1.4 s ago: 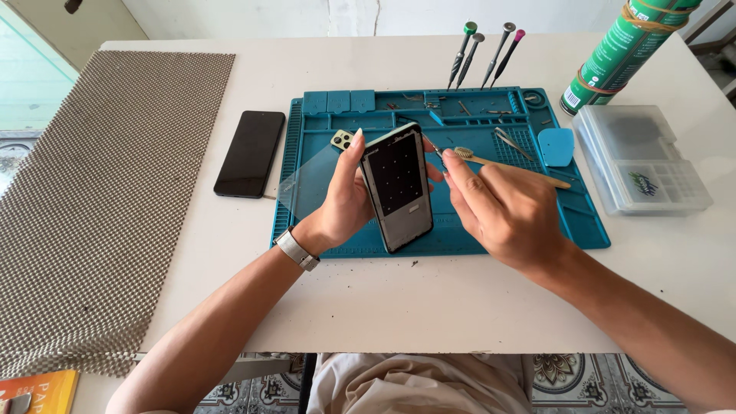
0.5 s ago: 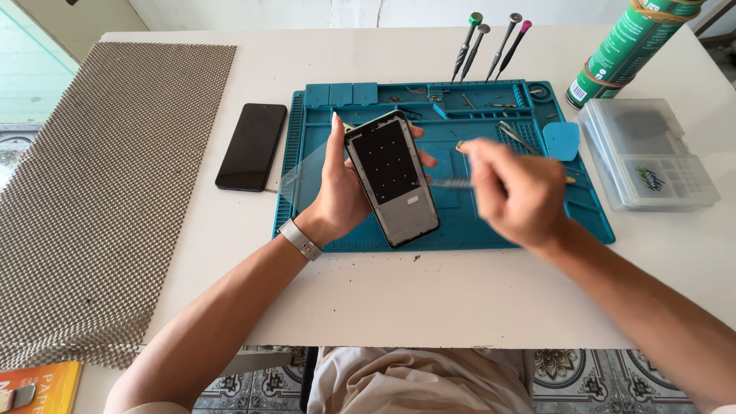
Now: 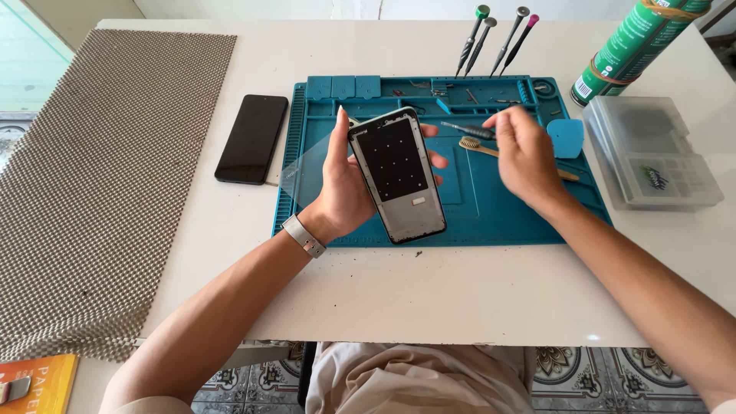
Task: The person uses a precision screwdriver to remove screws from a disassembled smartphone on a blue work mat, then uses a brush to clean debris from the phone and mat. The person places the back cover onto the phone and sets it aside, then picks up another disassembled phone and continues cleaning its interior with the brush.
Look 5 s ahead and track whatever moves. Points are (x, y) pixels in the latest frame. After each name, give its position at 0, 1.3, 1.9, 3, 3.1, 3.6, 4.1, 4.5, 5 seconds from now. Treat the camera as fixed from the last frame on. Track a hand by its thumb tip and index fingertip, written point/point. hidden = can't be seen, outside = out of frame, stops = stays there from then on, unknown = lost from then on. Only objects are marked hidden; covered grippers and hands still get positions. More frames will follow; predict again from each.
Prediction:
disassembled phone frame: (397, 176) (407, 209) stops
silver precision screwdriver: (474, 131) (447, 132) stops
left hand: (340, 113)/(433, 130) (380, 128)/(444, 154) (383, 132)/(445, 167) (387, 133)/(448, 174) (386, 133)/(447, 174) (386, 134)/(443, 179) stops
right hand: (500, 114)/(492, 125) (445, 155)/(442, 136) (437, 159)/(432, 141) (437, 163)/(430, 147) (439, 164)/(430, 147) (437, 162)/(432, 147) (446, 164)/(437, 142) (440, 163)/(434, 143) (441, 164)/(433, 146)

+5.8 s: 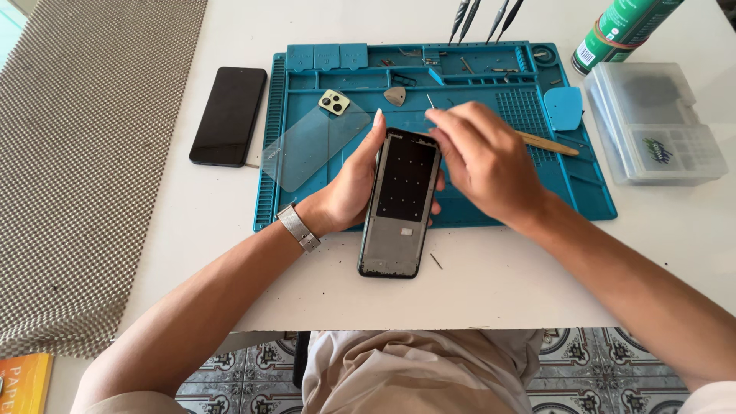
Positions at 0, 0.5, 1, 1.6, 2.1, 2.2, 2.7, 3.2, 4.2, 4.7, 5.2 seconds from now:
disassembled phone frame: (399, 202) (388, 184) (365, 166) (372, 177) (373, 178) (375, 178) (374, 179) (375, 179) (378, 180) (377, 181) (382, 188)
metal tweezers: hidden hidden (468, 148) (468, 148) (468, 148) (468, 148) (468, 148) (468, 148) (468, 148) (476, 133) (479, 144)
wooden toothbrush: (524, 138) (524, 138) (524, 138) (524, 138) (524, 138) (524, 138) (524, 138) (524, 138) (524, 138) (524, 138) (504, 131)
small thin black strip: (436, 261) (436, 261) (431, 262) (441, 249) (438, 250) (438, 250) (441, 248) (442, 245) hidden hidden hidden
left hand: (375, 112)/(444, 148) (353, 100)/(430, 119) (317, 91)/(406, 98) (328, 96)/(421, 114) (333, 96)/(424, 117) (334, 94)/(424, 116) (336, 98)/(423, 118) (338, 96)/(426, 120) (341, 96)/(429, 122) (340, 104)/(428, 122) (345, 107)/(439, 132)
right hand: (433, 134)/(432, 116) (447, 149)/(450, 133) (431, 279)/(449, 252) (455, 253)/(449, 246) (455, 258)/(446, 251) (457, 259)/(448, 252) (482, 173)/(478, 165) (459, 247)/(442, 240) (484, 139)/(482, 133) (487, 148)/(499, 142) (484, 132)/(493, 121)

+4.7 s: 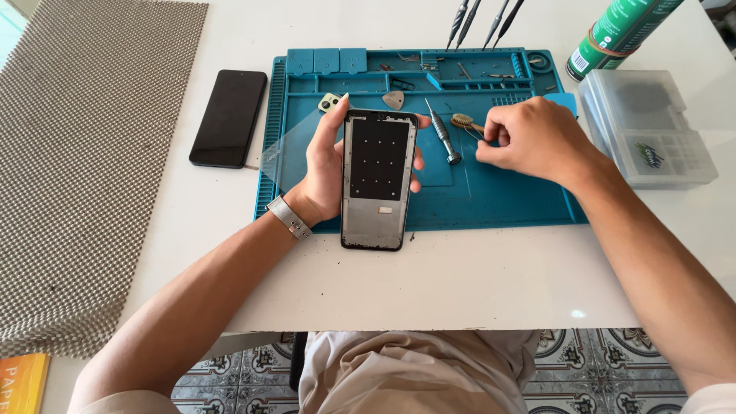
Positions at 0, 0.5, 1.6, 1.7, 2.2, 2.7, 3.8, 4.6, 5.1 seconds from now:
wooden toothbrush: (489, 133) (500, 131) (505, 87) (509, 103) (519, 109) (474, 113) (474, 92) hidden hidden
left hand: (342, 103)/(427, 123) (347, 105)/(438, 133) (353, 101)/(434, 123) (353, 102)/(434, 124) (356, 102)/(436, 128) (359, 99)/(434, 129) (358, 100)/(425, 134) stops
right hand: (485, 150)/(497, 145) (482, 134)/(491, 124) (492, 84)/(504, 88) (497, 91)/(508, 93) (512, 92)/(512, 100) (456, 127)/(448, 105) (448, 137)/(425, 119) (438, 148)/(414, 132) (442, 146)/(412, 126)

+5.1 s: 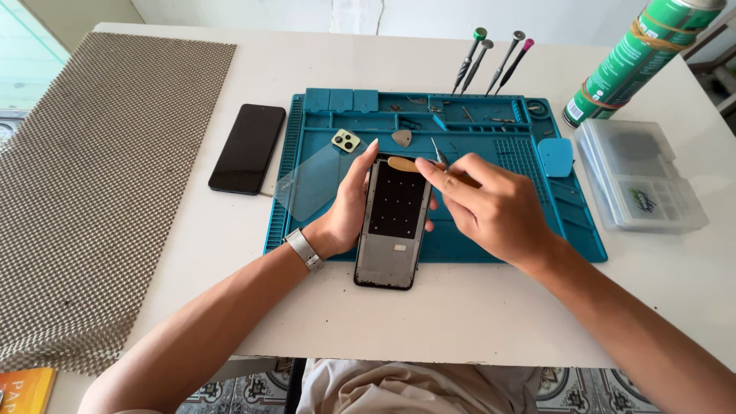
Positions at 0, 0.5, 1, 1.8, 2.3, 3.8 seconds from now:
wooden toothbrush: (444, 174) (444, 169) (435, 187) (434, 187) (438, 173) (461, 172)
left hand: (372, 142)/(434, 174) (366, 141)/(428, 173) (366, 140)/(433, 167) (370, 143)/(435, 172) (369, 144)/(433, 175) (367, 140)/(442, 161)
right hand: (447, 182)/(420, 163) (445, 181)/(420, 163) (441, 192)/(418, 176) (420, 180)/(446, 179) (427, 177)/(450, 176) (444, 178)/(473, 172)

